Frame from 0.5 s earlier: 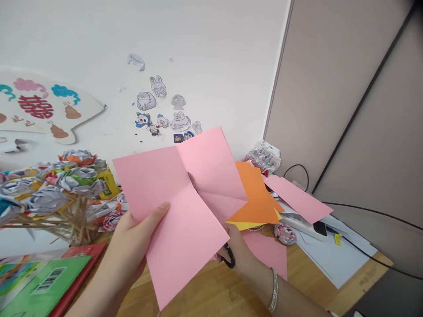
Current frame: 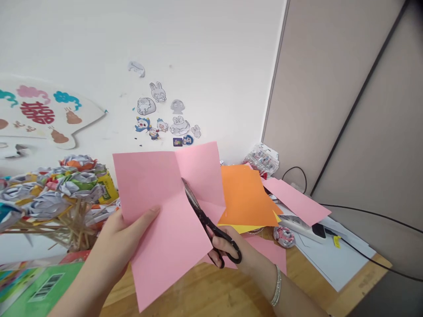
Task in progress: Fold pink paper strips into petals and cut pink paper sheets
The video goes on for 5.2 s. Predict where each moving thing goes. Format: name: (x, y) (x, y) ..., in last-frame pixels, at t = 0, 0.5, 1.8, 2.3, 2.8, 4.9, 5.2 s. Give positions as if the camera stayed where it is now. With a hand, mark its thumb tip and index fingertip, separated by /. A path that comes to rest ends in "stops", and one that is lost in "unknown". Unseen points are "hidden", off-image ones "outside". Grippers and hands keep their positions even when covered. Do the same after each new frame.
pink paper sheets: (169, 211) hidden (189, 217) (192, 219) (194, 220) (190, 227) (191, 227)
black-handled scissors: (208, 225) (207, 225) (216, 223) stops
right hand: (211, 240)/(215, 255) (219, 244)/(214, 253) (210, 228)/(216, 244) unknown

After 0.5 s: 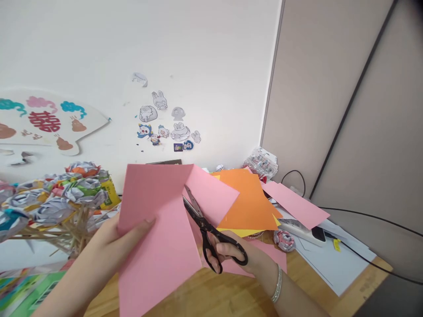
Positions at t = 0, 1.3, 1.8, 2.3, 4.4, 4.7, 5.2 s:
pink paper sheets: hidden (190, 222) (193, 223) (195, 225) (191, 231) stops
black-handled scissors: (208, 229) (216, 227) (218, 228) (220, 229) (218, 228) (217, 229) (219, 234)
right hand: (220, 248)/(215, 258) (210, 233)/(216, 249) unknown

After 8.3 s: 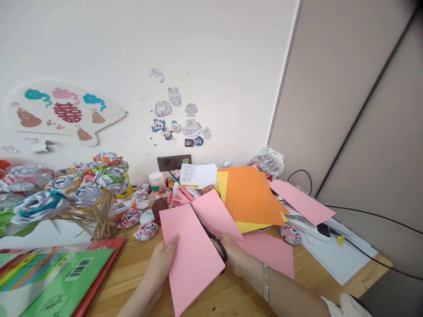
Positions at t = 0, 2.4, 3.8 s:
black-handled scissors: (215, 241) (219, 221) hidden
pink paper half-sheets: (217, 217) (217, 217) (231, 217)
right hand: (208, 244)/(216, 252) (219, 225)/(225, 233) (246, 224)/(248, 225)

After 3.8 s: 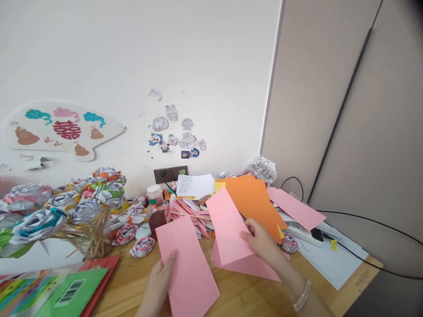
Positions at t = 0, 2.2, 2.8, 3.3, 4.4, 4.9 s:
pink paper sheets: (187, 267) (216, 300) (216, 300) (216, 300) (214, 285) (199, 241)
green and red paper packs: (54, 291) outside hidden outside outside outside
left hand: (178, 250)/(181, 255) (79, 312)/(86, 292) (45, 285)/(73, 247) (81, 307)/(104, 277) (195, 274)/(190, 247) (178, 251)/(175, 244)
right hand: (243, 232)/(244, 233) (229, 268)/(225, 264) (204, 280)/(197, 274) (213, 272)/(208, 270) (213, 244)/(214, 245) (224, 224)/(219, 219)

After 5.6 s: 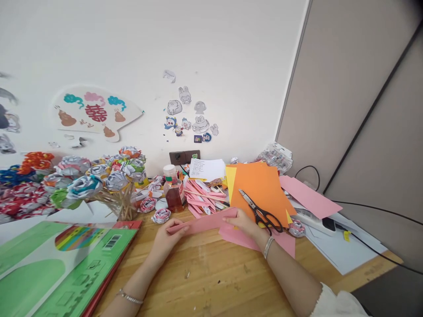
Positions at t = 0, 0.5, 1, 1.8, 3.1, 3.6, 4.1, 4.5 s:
pink paper sheets: (204, 223) (204, 222) (204, 222) (203, 231) (204, 231) (196, 236) stops
left hand: (188, 226)/(186, 229) (188, 227)/(192, 222) (187, 227)/(193, 223) (191, 227)/(190, 223) (193, 230)/(195, 226) stops
right hand: (224, 219)/(220, 214) (221, 222)/(219, 220) (221, 219)/(218, 221) (222, 224)/(219, 215) (220, 226)/(216, 222) (208, 226)/(204, 215) (202, 241)/(205, 213) (201, 248)/(207, 213)

